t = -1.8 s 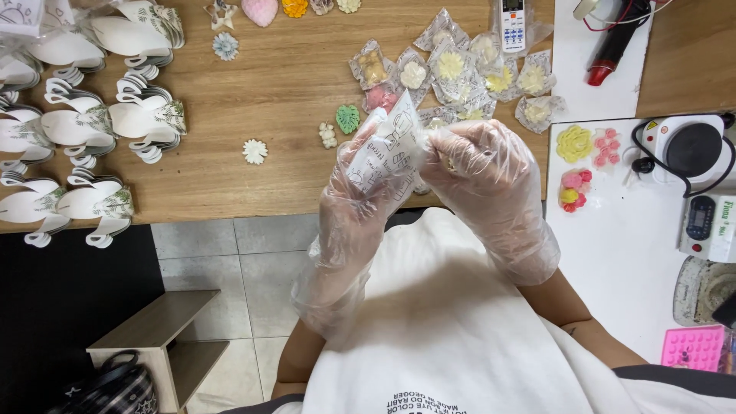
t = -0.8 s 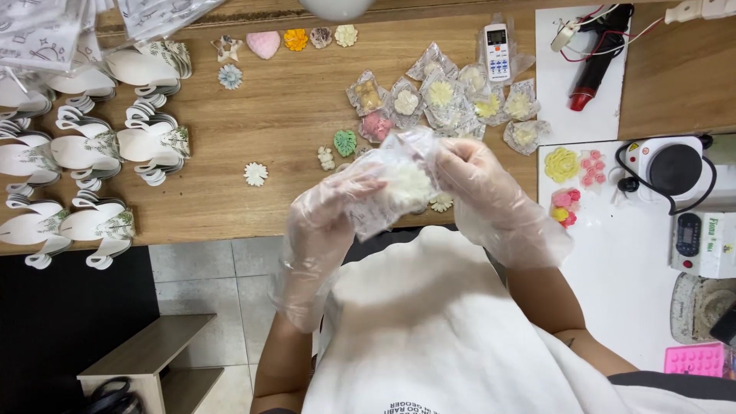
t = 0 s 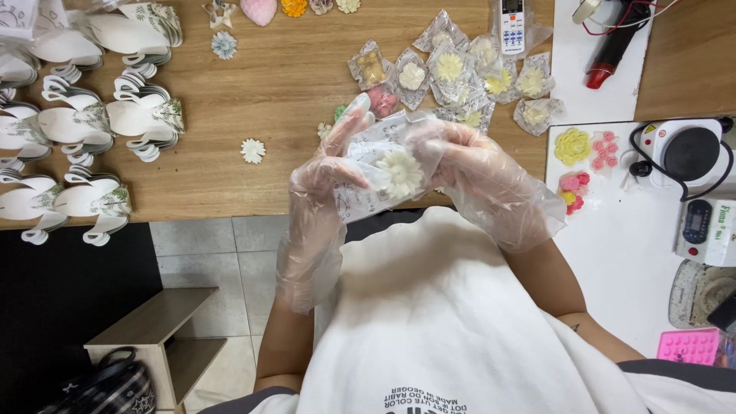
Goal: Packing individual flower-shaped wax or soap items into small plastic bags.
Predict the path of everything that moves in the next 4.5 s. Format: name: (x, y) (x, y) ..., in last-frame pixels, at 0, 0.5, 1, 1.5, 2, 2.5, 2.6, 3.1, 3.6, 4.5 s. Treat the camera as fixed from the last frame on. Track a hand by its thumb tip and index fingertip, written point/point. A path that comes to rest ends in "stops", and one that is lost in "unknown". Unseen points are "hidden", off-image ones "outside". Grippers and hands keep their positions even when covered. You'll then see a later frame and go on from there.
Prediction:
printed small plastic bag: (377, 170) (371, 168) (328, 154) (304, 158) (315, 159) (320, 161) (326, 160) (322, 163) (343, 159) (365, 156)
white daisy-shaped wax flower: (399, 174) (384, 175) (410, 153) (414, 159) (419, 167) (409, 167) (412, 167) (478, 146) (513, 147) hidden
left hand: (337, 167)/(364, 185) (351, 180)/(338, 200) (304, 168)/(301, 186) (283, 164)/(279, 186) (296, 162)/(287, 183) (300, 167)/(290, 186) (305, 168)/(295, 185) (303, 167)/(294, 185) (322, 160)/(313, 179) (337, 158)/(343, 186)
right hand: (433, 141)/(417, 142) (411, 163)/(392, 141) (418, 147)/(401, 132) (415, 191)/(404, 128) (409, 199)/(410, 148) (408, 196)/(406, 151) (411, 195)/(409, 152) (467, 161)/(475, 131) (499, 164)/(507, 132) (485, 120)/(482, 106)

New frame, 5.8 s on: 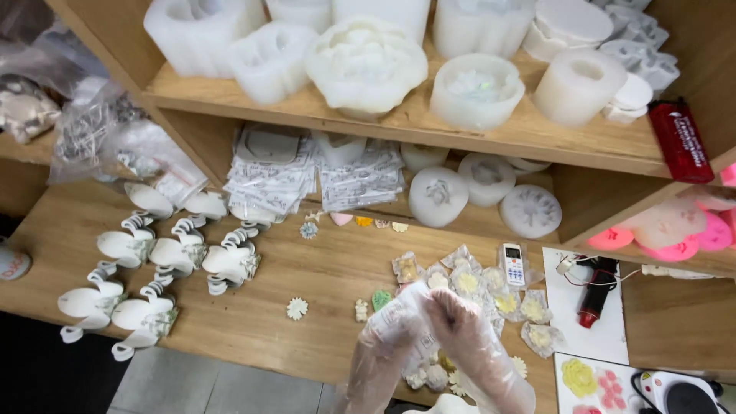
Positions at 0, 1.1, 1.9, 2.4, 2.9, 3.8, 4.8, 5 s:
printed small plastic bag: (405, 322) (408, 132) (399, 174) hidden hidden hidden hidden hidden
printed small plastic bag: (466, 283) (466, 283) (466, 283) (466, 283) (466, 283) (480, 308) (463, 347) (463, 344)
pale yellow daisy-shaped wax flower: (466, 282) (466, 282) (466, 282) (466, 282) (466, 282) (478, 305) (463, 343) (461, 342)
translucent white silicone mold: (339, 147) (365, 123) (390, 142) hidden hidden hidden hidden hidden
left hand: (401, 333)/(407, 305) (378, 126)/(372, 89) (389, 158)/(377, 138) (381, 189)/(375, 177) (425, 354)/(409, 334) (457, 361)/(430, 326) (422, 339)/(432, 355) (428, 336)/(431, 327)
right hand: (431, 308)/(432, 316) (438, 129)/(440, 128) (417, 127)/(419, 115) (477, 280)/(466, 264) (510, 325)/(505, 324) (501, 322)/(501, 320) (501, 359)/(496, 358) (497, 367)/(497, 359)

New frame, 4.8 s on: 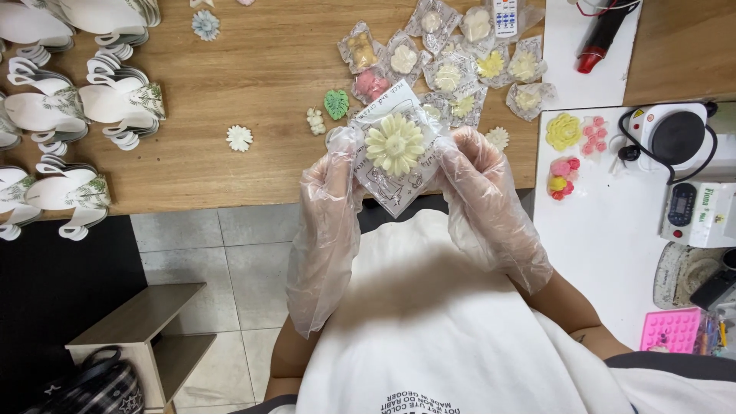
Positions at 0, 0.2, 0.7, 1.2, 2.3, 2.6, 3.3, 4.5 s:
printed small plastic bag: (394, 149) (395, 144) (390, 140) (381, 143) (407, 211) (397, 206) (363, 169) (356, 180)
left hand: (345, 151)/(363, 165) (349, 146)/(357, 127) (385, 170)/(380, 128) (351, 153)/(354, 122) (393, 182)/(393, 181) (384, 177)/(384, 174) (352, 178)/(341, 171) (331, 165)/(324, 161)
right hand: (447, 148)/(442, 148) (444, 158)/(445, 147) (404, 210)/(403, 201) (456, 129)/(447, 110) (419, 193)/(422, 177) (424, 174)/(422, 176) (376, 163)/(388, 159) (384, 185)/(378, 174)

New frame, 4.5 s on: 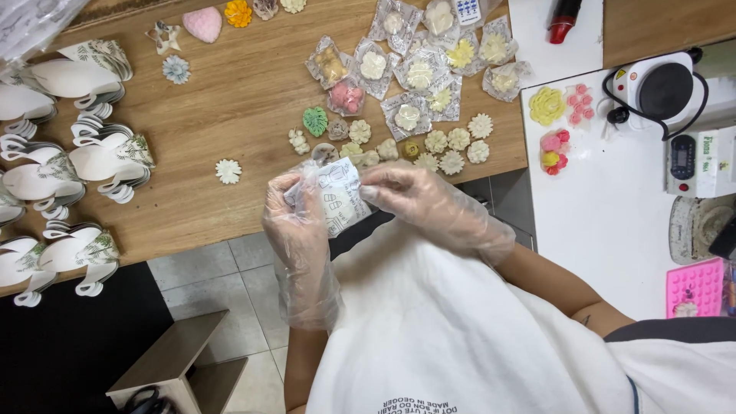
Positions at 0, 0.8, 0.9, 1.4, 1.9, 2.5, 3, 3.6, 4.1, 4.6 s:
printed small plastic bag: (337, 195) (348, 193) (345, 195) (351, 200) (290, 195) (302, 194) (312, 192) (356, 181) (368, 186) (371, 188)
pale yellow daisy-shaped wax flower: hidden hidden hidden hidden (375, 166) (369, 174) (395, 153) (469, 146) (446, 159) (453, 158)
left hand: (312, 182)/(305, 179) (310, 179)/(306, 164) (306, 175)/(303, 162) (314, 176)/(312, 160) (239, 177)/(249, 164) (254, 173)/(263, 163) (267, 173)/(274, 163) (319, 150)/(323, 145) (335, 152)/(339, 149) (338, 157)/(341, 149)
right hand: (367, 196)/(360, 185) (366, 171)/(346, 170) (368, 167)/(346, 171) (366, 206)/(347, 199) (395, 177)/(393, 159) (382, 203)/(384, 134) (397, 180)/(409, 120) (458, 159)/(478, 132) (442, 174)/(451, 151) (446, 171)/(458, 146)

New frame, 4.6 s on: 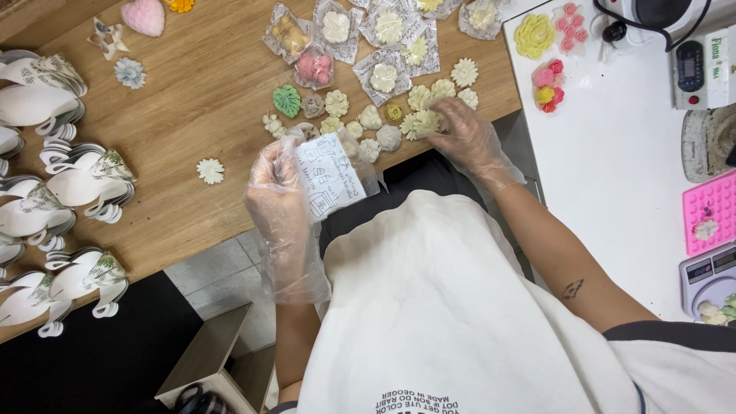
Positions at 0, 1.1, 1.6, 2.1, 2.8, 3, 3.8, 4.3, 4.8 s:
printed small plastic bag: (332, 175) (312, 162) (300, 165) (297, 157) (254, 150) outside outside outside hidden
pale yellow daisy-shaped wax flower: (424, 122) (411, 140) stops
left hand: (288, 149)/(291, 139) (267, 155)/(260, 142) (261, 149)/(251, 138) (303, 162)/(268, 133) (37, 269)/outside unknown
right hand: (421, 137)/(429, 107) (326, 97)/(299, 128) (292, 119)/(290, 140) (305, 119)/(302, 126) (298, 123)/(293, 103) (121, 141)/(84, 141) outside outside (109, 122)/outside

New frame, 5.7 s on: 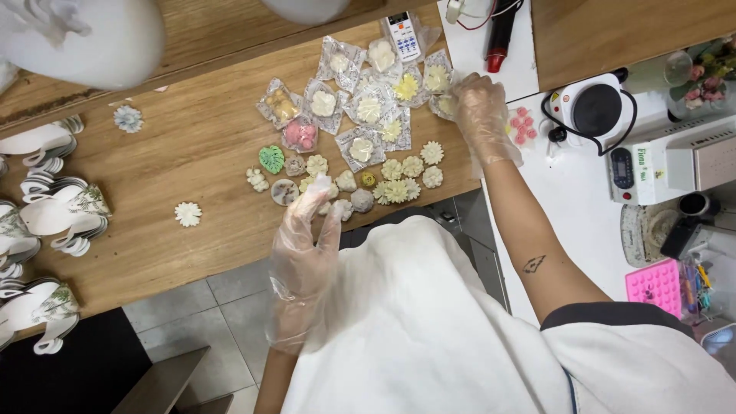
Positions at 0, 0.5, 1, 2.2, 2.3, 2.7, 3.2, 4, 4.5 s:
printed bag with cream wax flower: (447, 103) (409, 118) (342, 182) (339, 171) (332, 175) (317, 209) (346, 234) (282, 191) (305, 176)
left hand: (338, 211)/(321, 186) (340, 204)/(327, 182) (347, 221)/(329, 176) (286, 231)/(302, 181) (265, 225)/(316, 178) (298, 234)/(285, 169) (342, 268)/(322, 187) (299, 223)/(262, 186) (313, 222)/(297, 180)
right hand: (457, 94)/(452, 92) (436, 105)/(440, 104) (393, 157)/(390, 159) (369, 189)/(377, 181) (355, 220)/(344, 209) (344, 251)/(340, 244) (344, 196)/(337, 161) (319, 166)/(315, 171) (325, 158)/(326, 161)

